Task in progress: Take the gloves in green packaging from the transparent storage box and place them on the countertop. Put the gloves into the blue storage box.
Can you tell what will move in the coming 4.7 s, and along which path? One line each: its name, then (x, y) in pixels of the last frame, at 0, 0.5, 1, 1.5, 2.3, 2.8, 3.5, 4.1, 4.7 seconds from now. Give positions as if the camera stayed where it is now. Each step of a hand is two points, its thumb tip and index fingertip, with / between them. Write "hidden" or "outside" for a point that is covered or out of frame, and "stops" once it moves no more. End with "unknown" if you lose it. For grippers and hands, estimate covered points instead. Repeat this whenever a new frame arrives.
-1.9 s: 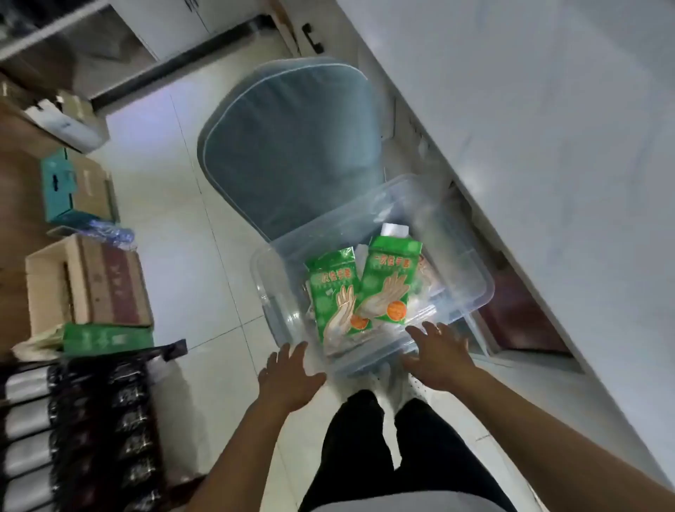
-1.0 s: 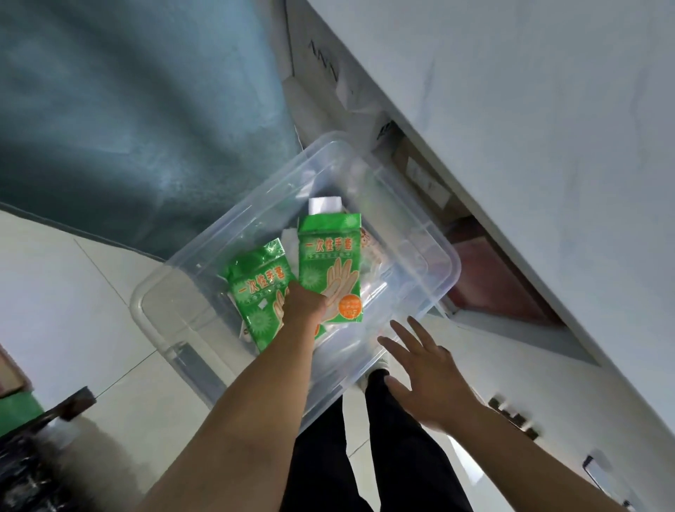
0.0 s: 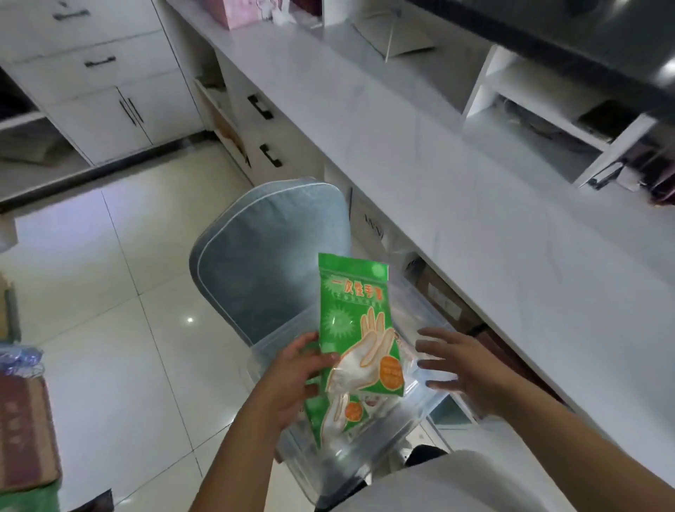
green disposable glove pack: (359, 325) (505, 268) (600, 297) (574, 297) (585, 305) stops
green disposable glove pack: (335, 416) (335, 416) (335, 416) (335, 416) (335, 416) (335, 416) (325, 380) (333, 375) (520, 296)
left hand: (342, 362)/(334, 337) (476, 315)/(477, 282) (585, 306)/(598, 285) (601, 317)/(586, 285) (441, 309)/(407, 286) (347, 434)/(323, 420) (325, 393)/(296, 389) (331, 386)/(319, 368) (487, 298)/(468, 255)
right hand: (417, 351)/(414, 337) (560, 283)/(546, 266) (659, 305)/(661, 285) (620, 319)/(618, 282) (551, 312)/(536, 281) (409, 426)/(394, 400) (414, 442)/(406, 412) (408, 417)/(402, 387) (574, 317)/(573, 278)

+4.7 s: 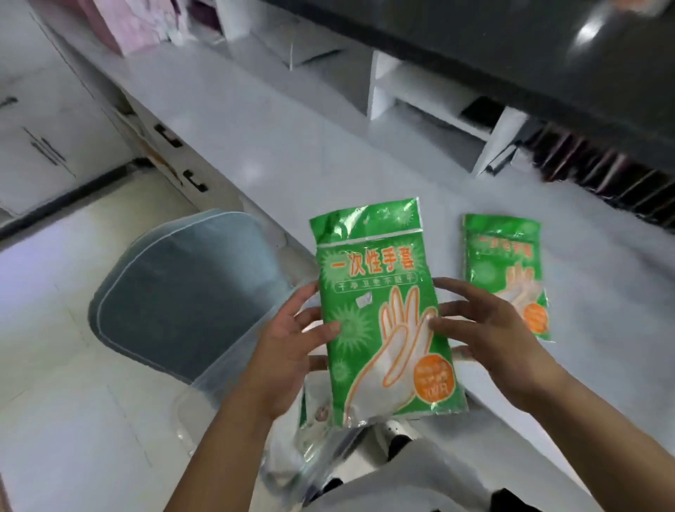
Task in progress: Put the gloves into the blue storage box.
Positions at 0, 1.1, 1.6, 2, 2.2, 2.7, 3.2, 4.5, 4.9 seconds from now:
green disposable glove pack: (505, 274) hidden hidden hidden hidden hidden hidden outside outside
green disposable glove pack: (385, 315) (498, 278) (507, 288) (552, 332) (612, 406) outside outside outside outside
left hand: (346, 325)/(334, 281) (480, 272)/(482, 245) (498, 280)/(492, 264) (537, 334)/(524, 295) (596, 409)/(585, 351) outside outside outside outside
right hand: (435, 326)/(432, 287) (539, 290)/(546, 260) (556, 283)/(543, 277) (647, 360)/(622, 329) outside outside unknown

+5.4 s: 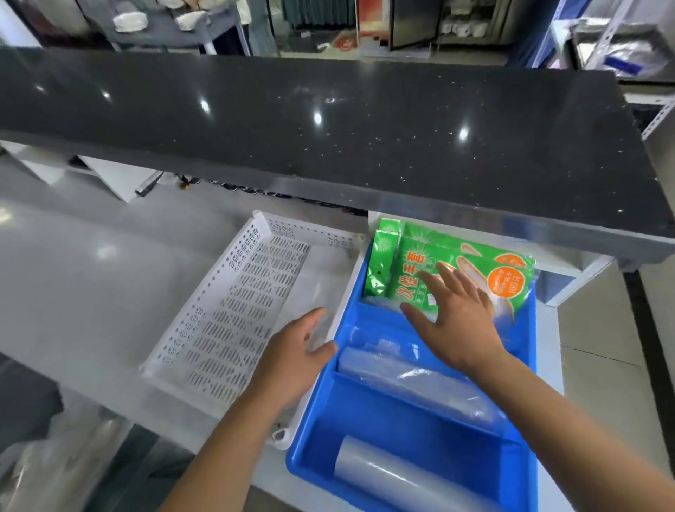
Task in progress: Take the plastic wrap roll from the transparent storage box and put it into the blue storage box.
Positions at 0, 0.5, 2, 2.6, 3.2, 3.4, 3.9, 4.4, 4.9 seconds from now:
plastic wrap roll with printed label: hidden hidden (49, 472) (52, 462) (15, 427) (12, 425) outside outside outside
plastic wrap roll with printed label: hidden (20, 484) (20, 484) (20, 484) (20, 474) (38, 477) outside outside outside
left hand: (334, 339)/(325, 302) outside outside outside (4, 487)/outside (23, 484)/(10, 488) outside outside outside
right hand: (404, 303)/(417, 270) outside/(52, 459) (54, 462)/(58, 458) (51, 464)/(50, 459) (1, 435)/(23, 417) (2, 436)/(14, 416) outside outside outside

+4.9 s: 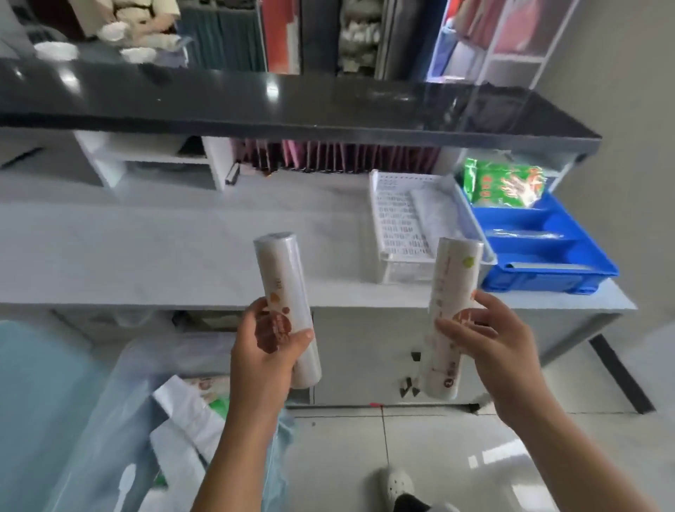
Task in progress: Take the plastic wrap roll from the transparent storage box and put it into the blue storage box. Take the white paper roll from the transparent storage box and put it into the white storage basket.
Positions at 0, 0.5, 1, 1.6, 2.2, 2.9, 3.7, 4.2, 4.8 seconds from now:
plastic wrap roll with printed label: (450, 317) (611, 280) (532, 250) (519, 269) (525, 264) (531, 258) stops
plastic wrap roll with printed label: (288, 310) (467, 268) (474, 239) (484, 217) (547, 246) (544, 264) (541, 259) stops
left hand: (305, 334)/(272, 301) (503, 278)/(474, 252) (505, 236)/(490, 227) (508, 202)/(496, 200) (559, 240)/(560, 225) (556, 260)/(558, 239) (534, 276)/(498, 247) (341, 478)/(263, 488) outside
right hand: (431, 325)/(448, 292) (623, 280)/(643, 255) (567, 246)/(553, 229) (541, 257)/(531, 237) (604, 273)/(597, 258) (601, 274)/(581, 261) (562, 263)/(539, 248) (411, 386)/(379, 357) (194, 414)/(182, 401)

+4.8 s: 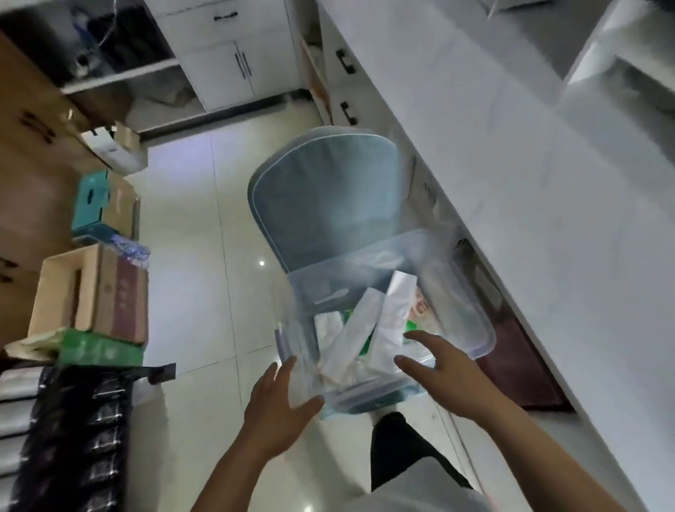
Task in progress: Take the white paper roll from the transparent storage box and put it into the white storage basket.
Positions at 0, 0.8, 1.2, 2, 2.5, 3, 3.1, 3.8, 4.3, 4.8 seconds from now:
white bundle with rubber band: (392, 321) (391, 314) (389, 314) (399, 276) (510, 320) outside outside outside outside outside
left hand: (322, 393)/(290, 352) (315, 353)/(283, 346) (319, 349)/(287, 333) (386, 277)/(385, 263) (477, 327)/(506, 269) outside outside outside outside outside
right hand: (395, 361)/(401, 334) (385, 312)/(391, 321) (391, 313)/(399, 309) (414, 281)/(411, 264) (526, 355)/(556, 308) outside outside outside outside outside

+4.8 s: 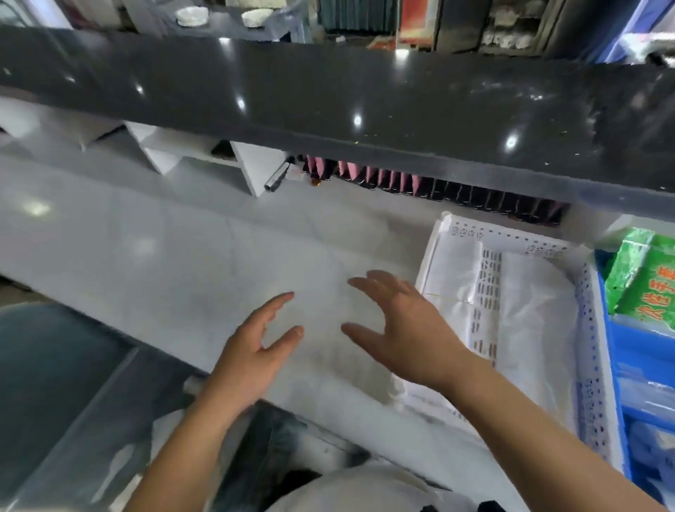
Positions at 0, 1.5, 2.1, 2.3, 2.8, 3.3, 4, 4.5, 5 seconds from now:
white bundle with rubber band: hidden (157, 472) (102, 471) (72, 447) (233, 311) (481, 377) (479, 320) (449, 317) (450, 316)
left hand: (301, 325)/(295, 290) (163, 480)/(149, 486) (104, 486)/(100, 473) (71, 466)/(62, 453) (191, 356)/(189, 341) (427, 310)/(444, 312) (418, 319)/(433, 306) (405, 335)/(426, 298) (406, 330)/(420, 301)
right hand: (342, 325)/(349, 275) (198, 489)/(202, 467) (137, 465)/(146, 449) (124, 435)/(123, 430) (293, 326)/(275, 354) (506, 339)/(470, 329) (493, 316)/(492, 309) (452, 355)/(472, 308) (416, 344)/(442, 297)

